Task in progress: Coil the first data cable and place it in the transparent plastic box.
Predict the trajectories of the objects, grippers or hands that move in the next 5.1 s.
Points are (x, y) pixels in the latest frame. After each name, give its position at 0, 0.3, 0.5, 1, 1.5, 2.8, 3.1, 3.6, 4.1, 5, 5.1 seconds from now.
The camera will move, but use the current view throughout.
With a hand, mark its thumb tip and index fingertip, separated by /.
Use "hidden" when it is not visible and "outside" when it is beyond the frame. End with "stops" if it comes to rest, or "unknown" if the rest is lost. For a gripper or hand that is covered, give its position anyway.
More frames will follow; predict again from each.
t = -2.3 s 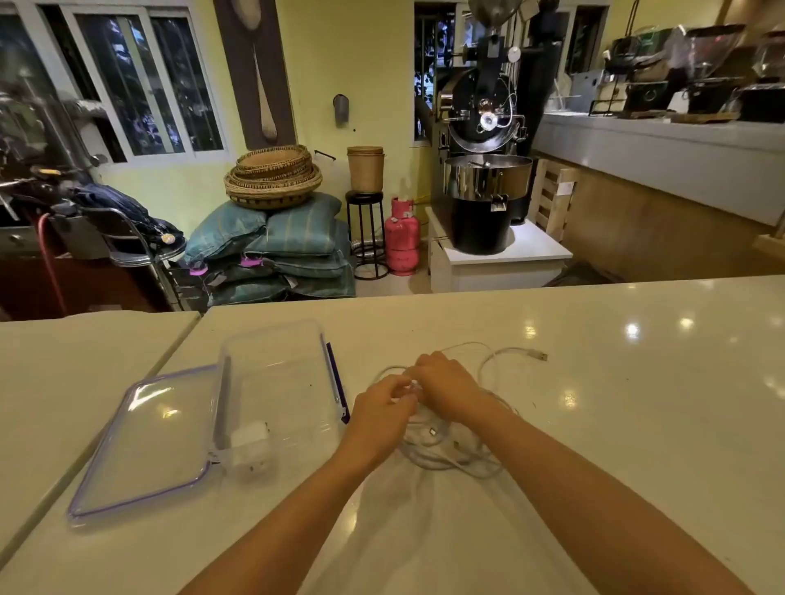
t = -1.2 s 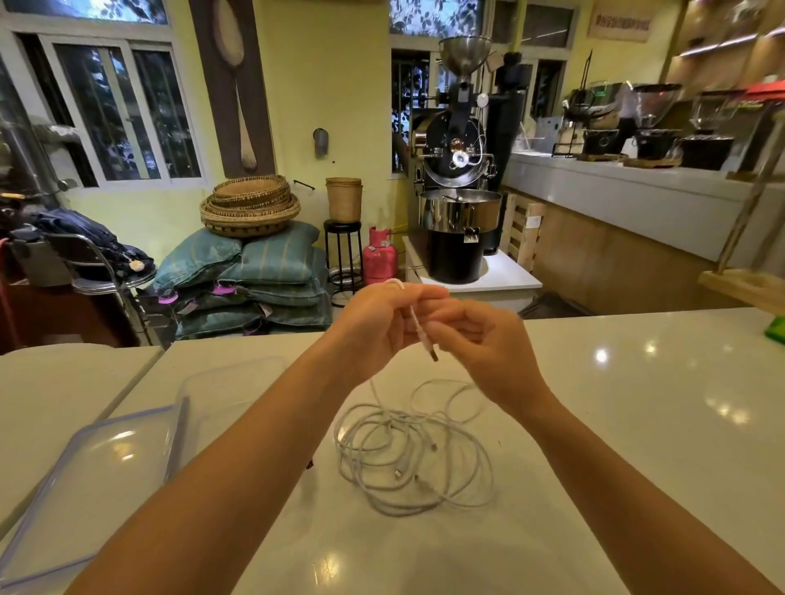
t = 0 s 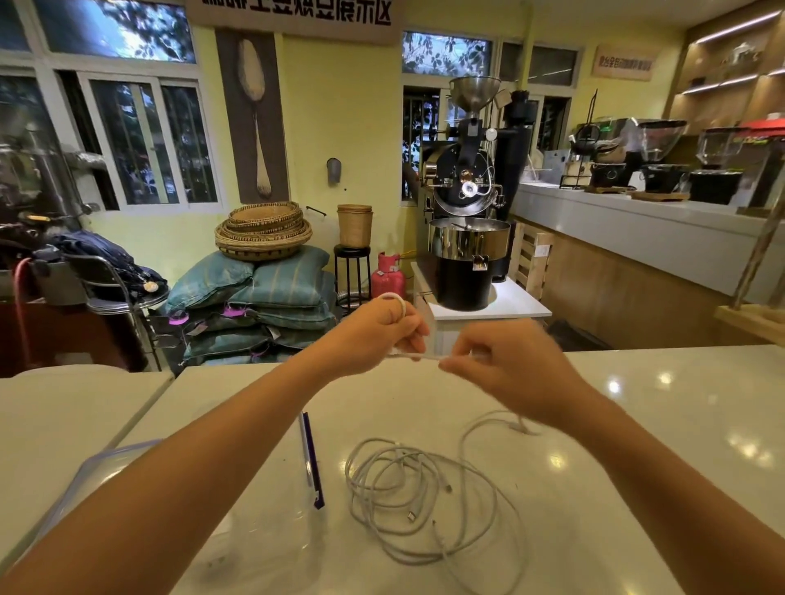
white data cable: (415, 356) (426, 345) (439, 334) (412, 298) (411, 335) (417, 339) (437, 326) (366, 268) (409, 347) (393, 299) (394, 321)
left hand: (418, 315)/(431, 339) (432, 336)/(448, 372) (451, 339)/(473, 369) (431, 291)/(447, 314) (425, 332)/(435, 362) (435, 328)/(441, 372) (461, 310)/(459, 351) (391, 259)/(407, 290) (424, 330)/(428, 372) (422, 307)/(408, 333) (424, 320)/(417, 352)
right hand: (432, 349)/(441, 355) (450, 277)/(460, 270) (443, 267)/(454, 266) (399, 359)/(385, 380) (442, 293)/(442, 295) (432, 285)/(439, 287) (435, 272)/(436, 284) (381, 347)/(390, 370) (430, 291)/(433, 299) (397, 353)/(397, 368) (403, 349)/(407, 364)

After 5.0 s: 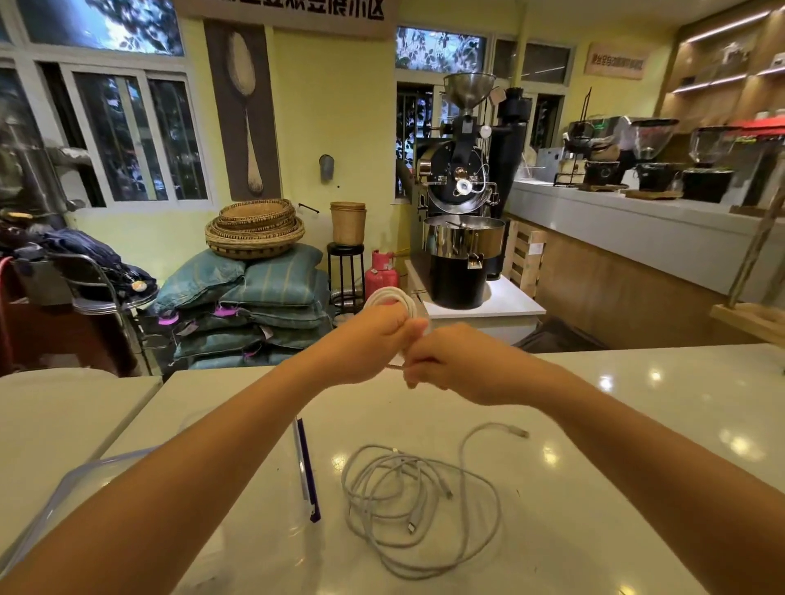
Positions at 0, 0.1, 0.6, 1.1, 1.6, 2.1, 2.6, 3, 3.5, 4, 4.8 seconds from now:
white data cable: (392, 304) (394, 328) (432, 365) (423, 366) (417, 365) (411, 357) (383, 368) (352, 362) (264, 374) (221, 422) (226, 459)
left hand: (423, 311)/(409, 340) (425, 325)/(418, 360) (443, 351)/(441, 371) (427, 325)/(438, 349) (418, 322)/(429, 332) (418, 312)/(420, 327) (402, 321)/(411, 341) (370, 332)/(372, 339) (282, 349)/(282, 363) (217, 394)/(215, 394) (235, 443)/(225, 427)
right hand: (397, 361)/(396, 377) (403, 357)/(407, 372) (435, 329)/(438, 355) (432, 342)/(425, 358) (415, 347)/(405, 333) (419, 332)/(428, 305) (393, 324)/(392, 320) (370, 321)/(371, 321) (291, 344)/(292, 345) (239, 395)/(246, 387) (245, 452)/(256, 441)

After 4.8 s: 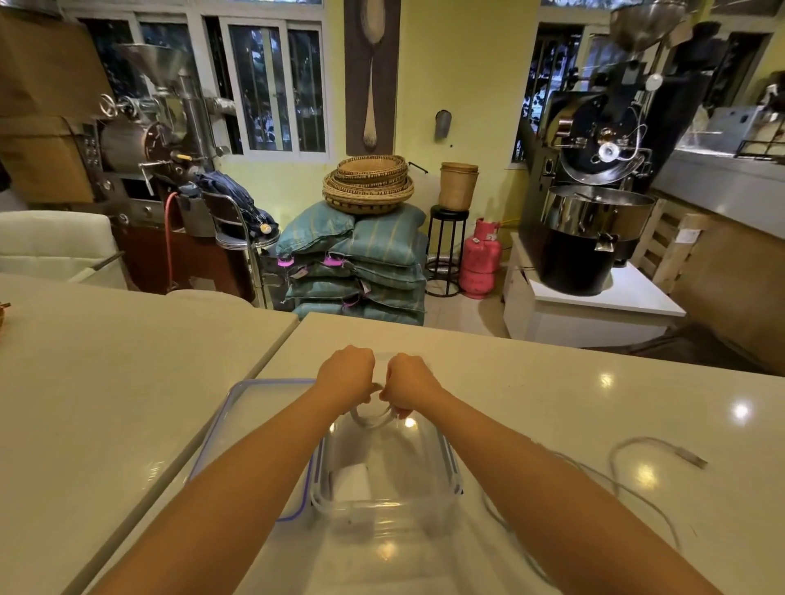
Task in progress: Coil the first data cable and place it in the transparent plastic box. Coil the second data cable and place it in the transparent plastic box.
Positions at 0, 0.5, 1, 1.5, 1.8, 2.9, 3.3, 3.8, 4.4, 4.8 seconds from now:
white data cable: (373, 409) (380, 396) (382, 396) (395, 393) (457, 391) stops
light gray data cable: (619, 485) (619, 485) (619, 485) (619, 485) (619, 485) (616, 473) (637, 388) (719, 306) (633, 330) (649, 326)
left hand: (373, 393)/(362, 375) (368, 384)/(361, 376) (362, 382)/(361, 375) (372, 369)/(373, 368) (425, 348)/(425, 349) (610, 389)/(610, 412) (651, 344)/(691, 368) outside (652, 245)/(681, 267) (661, 267)/(686, 298)
right hand: (380, 403)/(388, 394) (383, 399)/(384, 390) (378, 392)/(382, 390) (384, 380)/(382, 373) (437, 359)/(437, 348) (597, 415)/(610, 423) (665, 368)/(665, 383) (688, 449)/(650, 428) (651, 370)/(625, 344) (675, 331)/(653, 327)

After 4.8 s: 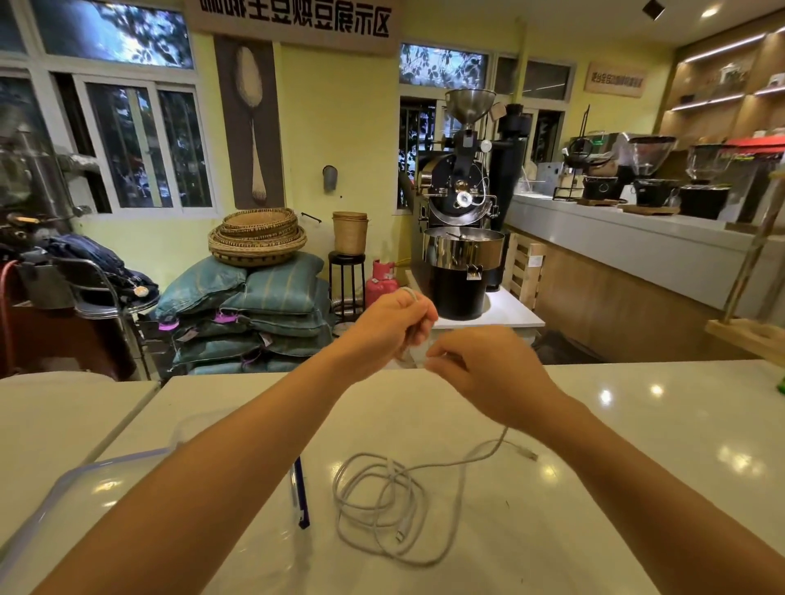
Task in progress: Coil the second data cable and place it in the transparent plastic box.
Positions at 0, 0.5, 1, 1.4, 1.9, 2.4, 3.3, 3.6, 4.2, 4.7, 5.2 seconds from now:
light gray data cable: (411, 343) (423, 319) (405, 319) (402, 328) (432, 344) (428, 317) (430, 338) (433, 326) (403, 308) (421, 352) (431, 328)
left hand: (424, 297)/(434, 319) (440, 303)/(455, 330) (424, 286)/(432, 313) (418, 295)/(434, 314) (440, 316)/(457, 354) (438, 276)/(451, 303) (442, 314)/(447, 349) (450, 304)/(450, 331) (422, 285)/(427, 319) (451, 328)/(439, 360) (454, 286)/(449, 316)
right hand: (418, 346)/(415, 344) (425, 296)/(437, 283) (397, 349)/(384, 357) (399, 387)/(385, 376) (438, 310)/(464, 299) (416, 328)/(416, 335) (457, 280)/(461, 277) (442, 288)/(430, 293) (398, 363)/(388, 373) (440, 298)/(452, 303) (411, 339)/(414, 355)

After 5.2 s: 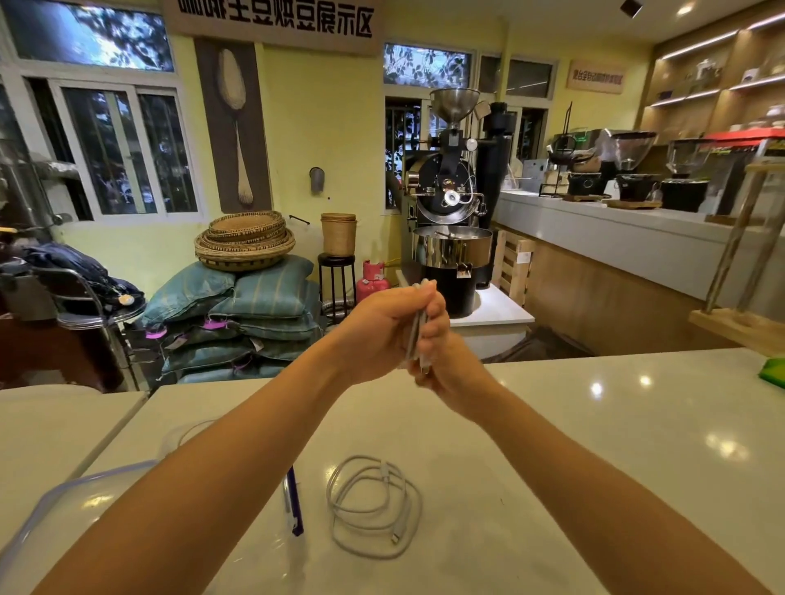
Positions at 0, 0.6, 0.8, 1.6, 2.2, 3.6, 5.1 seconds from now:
light gray data cable: (418, 329) (382, 333) (384, 343) (404, 391) (417, 362) (417, 351) (398, 334)
left hand: (439, 287)/(435, 317) (394, 291)/(396, 314) (406, 319)/(406, 349) (427, 410)/(422, 412) (418, 328)/(427, 348) (410, 326)/(412, 353) (385, 302)/(390, 331)
right hand: (400, 340)/(402, 357) (379, 376)/(387, 391) (382, 365)/(387, 368) (392, 368)/(395, 375) (413, 321)/(420, 347) (420, 328)/(419, 333) (414, 356)/(407, 359)

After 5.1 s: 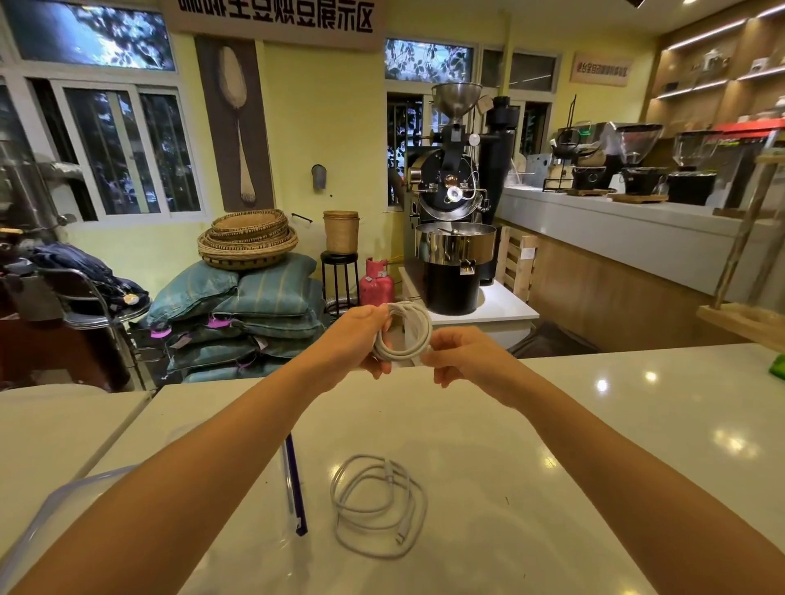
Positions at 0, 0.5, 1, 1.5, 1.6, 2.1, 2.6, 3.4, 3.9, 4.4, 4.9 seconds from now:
light gray data cable: (401, 332) (399, 343) (409, 343) (401, 343) (402, 346) (394, 351) (386, 349) (386, 347) (318, 383) (238, 451) (230, 435)
left hand: (387, 300)/(393, 330) (388, 313)/(388, 340) (400, 309)/(405, 339) (392, 310)/(403, 337) (392, 313)/(399, 339) (387, 318)/(392, 346) (378, 311)/(387, 342) (375, 319)/(384, 347) (324, 354)/(318, 366) (227, 440)/(222, 444) (219, 417)/(215, 421)
right hand: (417, 355)/(411, 357) (438, 332)/(442, 340) (420, 330)/(404, 330) (411, 319)/(399, 317) (413, 330)/(408, 323) (403, 331)/(402, 319) (391, 342)/(390, 332) (395, 320)/(399, 323) (314, 351)/(328, 355) (227, 433)/(239, 427) (227, 412)/(238, 406)

